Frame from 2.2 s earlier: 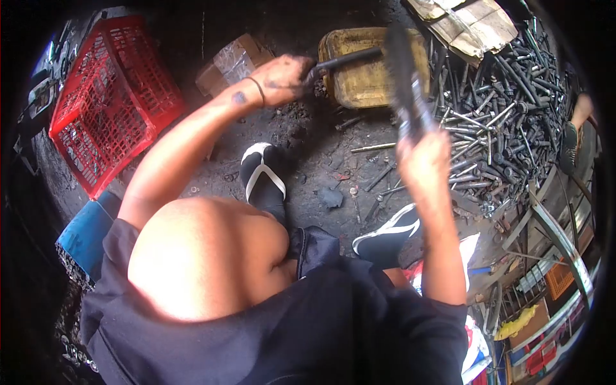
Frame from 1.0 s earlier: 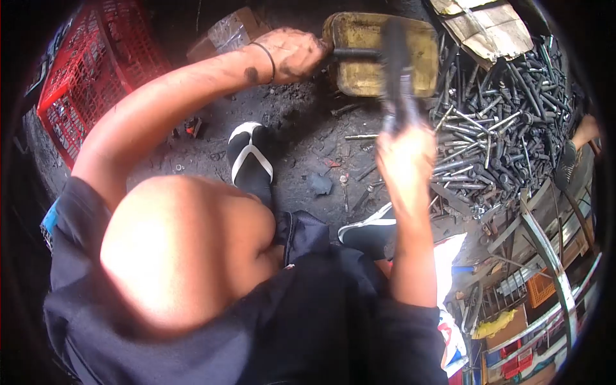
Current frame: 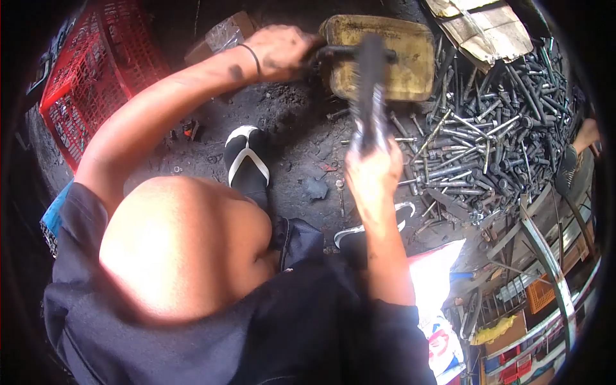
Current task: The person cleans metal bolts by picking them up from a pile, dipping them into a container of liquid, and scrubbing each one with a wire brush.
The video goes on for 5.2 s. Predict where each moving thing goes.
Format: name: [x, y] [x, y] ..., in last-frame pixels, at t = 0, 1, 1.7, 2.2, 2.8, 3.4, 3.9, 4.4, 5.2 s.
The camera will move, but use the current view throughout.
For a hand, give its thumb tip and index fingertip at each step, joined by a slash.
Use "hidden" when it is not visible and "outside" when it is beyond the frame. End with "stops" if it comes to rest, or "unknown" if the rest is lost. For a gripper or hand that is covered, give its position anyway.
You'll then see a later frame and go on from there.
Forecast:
wire brush: [372, 91] [530, 230] [504, 233] [518, 224] [400, 95] [395, 13] [459, 13] [364, 60] [376, 79]
dark metal bolt: hidden hidden [542, 110] [530, 83] [340, 52] [348, 56] [344, 55] [339, 60] [347, 41]
right hand: [359, 127]/[377, 106] [515, 247]/[531, 234] [492, 247]/[500, 239] [506, 240]/[516, 228] [386, 144]/[398, 135] [380, 33]/[388, 44] [445, 27]/[448, 29] [358, 98]/[367, 90] [377, 52]/[388, 48]

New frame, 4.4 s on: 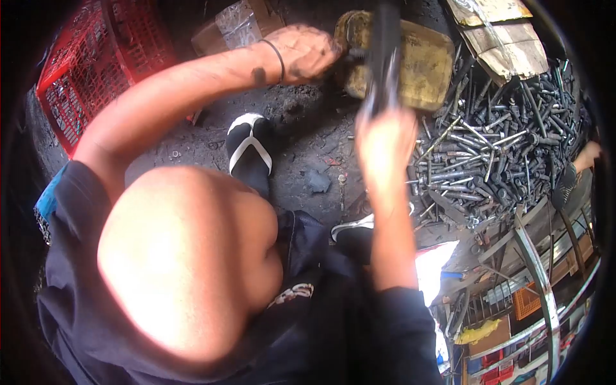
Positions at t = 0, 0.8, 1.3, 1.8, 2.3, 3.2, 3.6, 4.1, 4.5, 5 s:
wire brush: [384, 58] [395, 80] [401, 94] [423, 39] [466, 92] [439, 46] [424, 26] [378, 97] [445, 96] [412, 27]
dark metal bolt: [355, 54] [367, 35] [360, 38] [365, 50] [359, 57] [364, 78] [364, 53] [357, 40] [369, 42] [367, 37]
left hand: [324, 62]/[329, 49] [331, 40]/[319, 37] [330, 45]/[338, 30] [332, 44]/[330, 37] [327, 60]/[339, 37] [324, 78]/[330, 67] [325, 55]/[323, 49] [321, 42]/[337, 30] [333, 41]/[340, 24] [330, 43]/[333, 35]
right hand: [374, 97]/[383, 89] [400, 52]/[411, 49] [386, 132]/[405, 103] [412, 53]/[423, 39] [454, 106]/[478, 89] [441, 41]/[441, 38] [403, 41]/[405, 57] [360, 137]/[378, 113] [429, 117]/[456, 97] [393, 46]/[401, 61]

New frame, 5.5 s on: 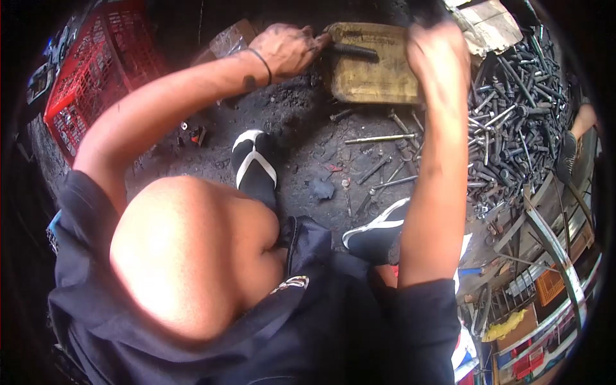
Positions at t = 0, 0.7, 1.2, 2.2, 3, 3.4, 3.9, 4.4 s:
wire brush: [426, 12] [460, 29] [505, 209] [500, 213] [384, 44] [384, 85] [385, 30] [395, 100]
dark metal bolt: hidden hidden hidden [338, 38] [344, 58] [345, 61] [344, 50] [345, 60]
right hand: [415, 28]/[431, 35] [465, 91]/[465, 90] [489, 231]/[506, 216] [494, 236]/[509, 213] [375, 73]/[385, 59] [377, 108]/[387, 96] [377, 50]/[392, 57] [386, 136]/[401, 112]

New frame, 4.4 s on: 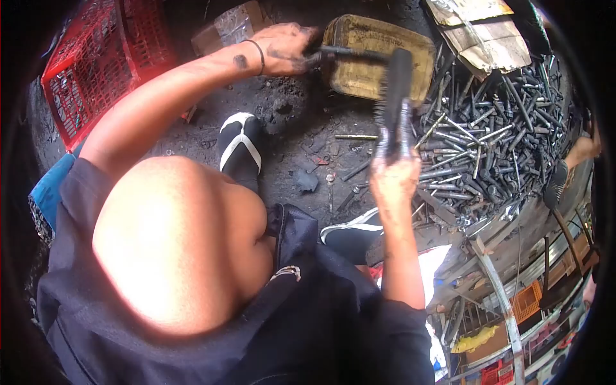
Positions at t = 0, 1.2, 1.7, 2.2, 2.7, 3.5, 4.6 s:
wire brush: [396, 101] [461, 91] [399, 38] [400, 43] [498, 29] [418, 20] [502, 238]
dark metal bolt: [351, 54] [351, 36] [352, 49] [353, 38] [365, 43] [365, 29] hidden
left hand: [310, 59]/[316, 36] [310, 44]/[315, 25] [314, 51]/[307, 47] [314, 50]/[306, 47] [320, 46]/[321, 34] [322, 33]/[314, 34] [575, 119]/[580, 117]
right hand: [381, 135]/[400, 114] [448, 108]/[478, 88] [389, 55]/[397, 41] [390, 66]/[396, 64] [471, 23]/[484, 33] [399, 28]/[409, 43] [490, 248]/[503, 240]

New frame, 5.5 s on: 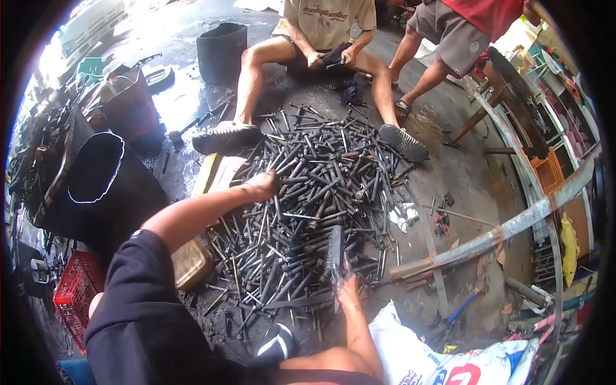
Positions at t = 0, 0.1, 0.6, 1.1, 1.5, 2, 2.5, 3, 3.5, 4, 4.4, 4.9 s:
wire brush: [337, 256] [330, 256] [291, 253] [286, 252] [274, 253] [243, 272] [156, 243] [157, 250] [174, 248] [183, 236] [166, 262] [159, 241]
dark metal bolt: [287, 180] [262, 191] [168, 242] [159, 248] [159, 248] [162, 265] [165, 272] [165, 265] [163, 269] [164, 269] [164, 271] [168, 261]
left hand: [276, 187]/[274, 181] [251, 199]/[250, 193] [161, 248]/[162, 247] [153, 255]/[154, 250] [151, 257]/[151, 249] [150, 272]/[151, 262] [158, 286]/[159, 278] [157, 284]/[158, 277] [157, 283]/[158, 281] [159, 279]/[161, 272] [160, 278]/[161, 277] [163, 276]/[167, 272]
right hand: [335, 276]/[344, 255] [328, 276]/[338, 255] [289, 268]/[298, 246] [286, 271]/[294, 251] [274, 271]/[282, 250] [249, 287]/[247, 263] [160, 259]/[168, 262] [158, 263]/[162, 248] [179, 266]/[188, 265] [184, 253]/[191, 242] [171, 279]/[177, 273] [157, 250]/[167, 245]

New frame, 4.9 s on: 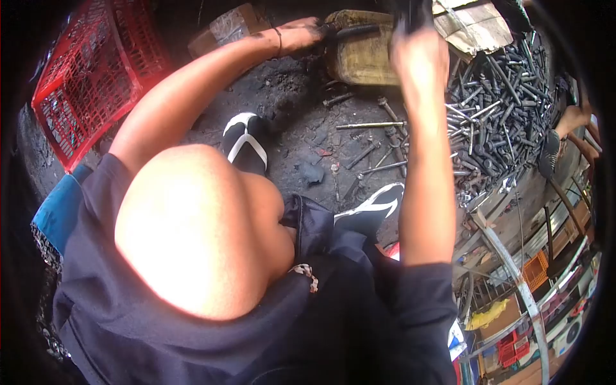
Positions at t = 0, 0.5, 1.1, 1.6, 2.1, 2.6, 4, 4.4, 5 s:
wire brush: [412, 14] [421, 54] [380, 30] [459, 20] [374, 24] [387, 45] [471, 40] [384, 13] [517, 112]
dark metal bolt: [353, 32] [352, 40] [346, 42] [354, 47] [341, 34] [350, 37] [351, 35] [347, 27] outside
left hand: [322, 46]/[329, 41] [342, 46]/[333, 43] [338, 54]/[326, 55] [346, 55]/[328, 48] [321, 43]/[332, 34] [329, 44]/[330, 38] [349, 44]/[329, 46] [327, 44]/[330, 35] outside
right hand: [397, 24]/[412, 28] [411, 71]/[431, 57] [376, 52]/[384, 49] [455, 11]/[457, 5] [364, 42]/[380, 28] [378, 69]/[394, 56] [455, 45]/[465, 43] [372, 37]/[383, 39] [516, 141]/[526, 117]

